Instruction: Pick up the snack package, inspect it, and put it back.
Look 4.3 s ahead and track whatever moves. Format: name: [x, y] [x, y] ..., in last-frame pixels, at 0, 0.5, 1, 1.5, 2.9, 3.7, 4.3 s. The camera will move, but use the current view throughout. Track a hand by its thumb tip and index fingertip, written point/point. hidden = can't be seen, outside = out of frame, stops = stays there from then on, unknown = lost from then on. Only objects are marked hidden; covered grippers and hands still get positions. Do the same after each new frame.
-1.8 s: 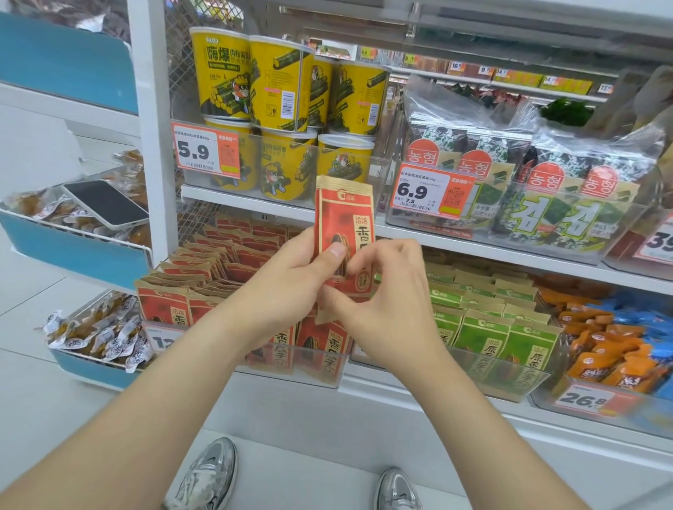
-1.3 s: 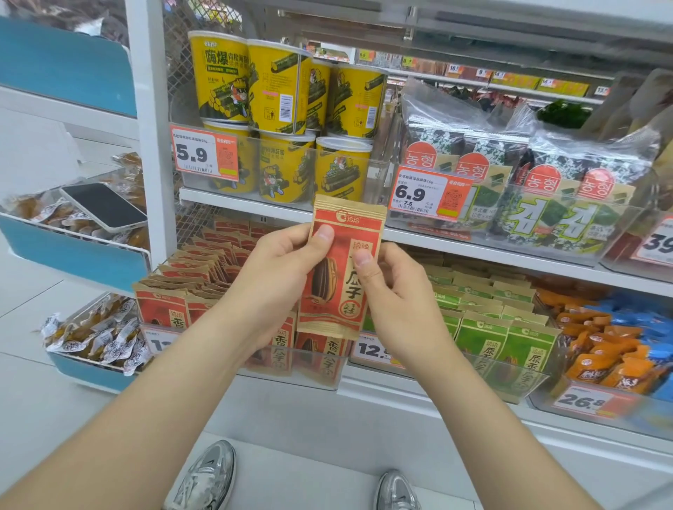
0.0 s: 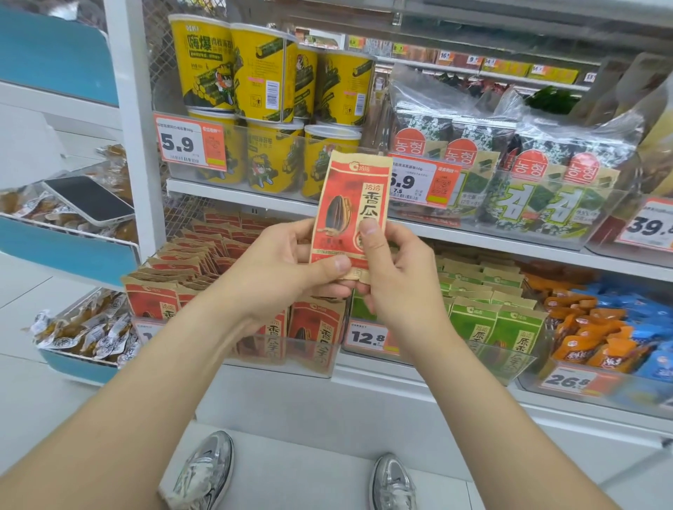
red sunflower seed packet: [350, 218] [342, 226] [326, 245] [323, 257] [314, 265] hidden hidden
left hand: [347, 265]/[353, 234] [337, 292]/[344, 238] [288, 260]/[298, 250] [306, 322]/[297, 291] [268, 292]/[262, 263] [271, 275]/[256, 270] [236, 291]/[247, 265]
right hand: [369, 222]/[357, 231] [361, 225]/[345, 245] [337, 252]/[351, 231] [346, 258]/[338, 260] [279, 280]/[307, 250] [319, 282]/[331, 254] [272, 313]/[270, 254]

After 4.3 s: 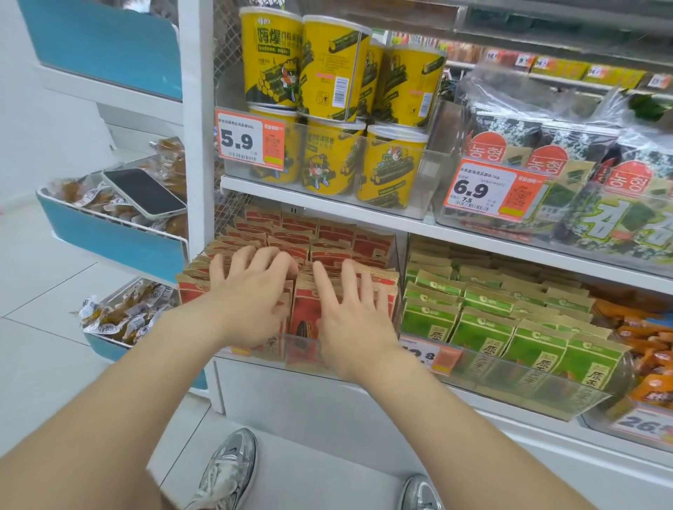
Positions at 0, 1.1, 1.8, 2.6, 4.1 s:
clear bin of red snack packets: [294, 294] [294, 296] [306, 286] stops
left hand: [286, 296]/[298, 269] [274, 285]/[273, 292] [259, 307]/[262, 304] [246, 282]/[248, 251] [298, 283]/[293, 248]
right hand: [320, 321]/[321, 259] [320, 346]/[349, 350] [332, 318]/[346, 319] [323, 296]/[320, 270] [353, 282]/[348, 259]

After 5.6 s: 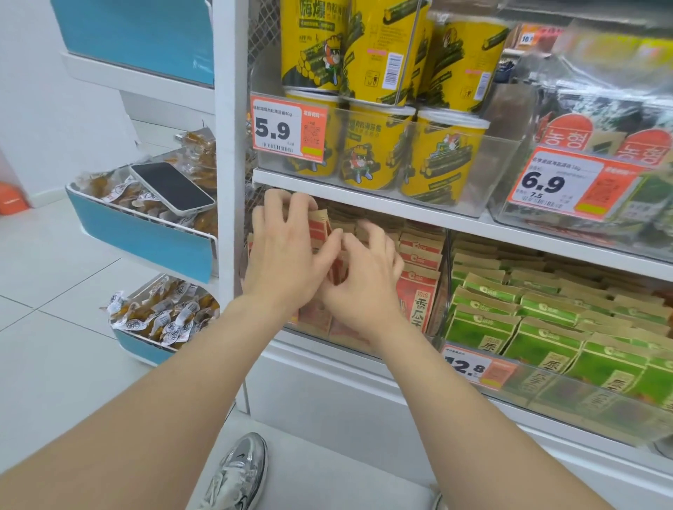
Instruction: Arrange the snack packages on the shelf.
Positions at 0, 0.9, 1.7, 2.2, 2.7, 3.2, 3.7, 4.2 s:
red sunflower seed packet: hidden hidden [417, 263] [349, 219] [289, 251] hidden hidden hidden
left hand: [337, 229]/[312, 209] [298, 269]/[298, 238] [330, 262]/[296, 240] [308, 267]/[309, 261] [306, 267]/[276, 206] [295, 259]/[276, 214] [299, 269]/[279, 231] [291, 276]/[294, 248]
right hand: [315, 272]/[325, 253] [411, 298]/[412, 262] [412, 289]/[413, 263] [374, 209]/[362, 190] [312, 263]/[296, 218] [346, 274]/[354, 229] [344, 276]/[362, 238] [344, 272]/[357, 226]

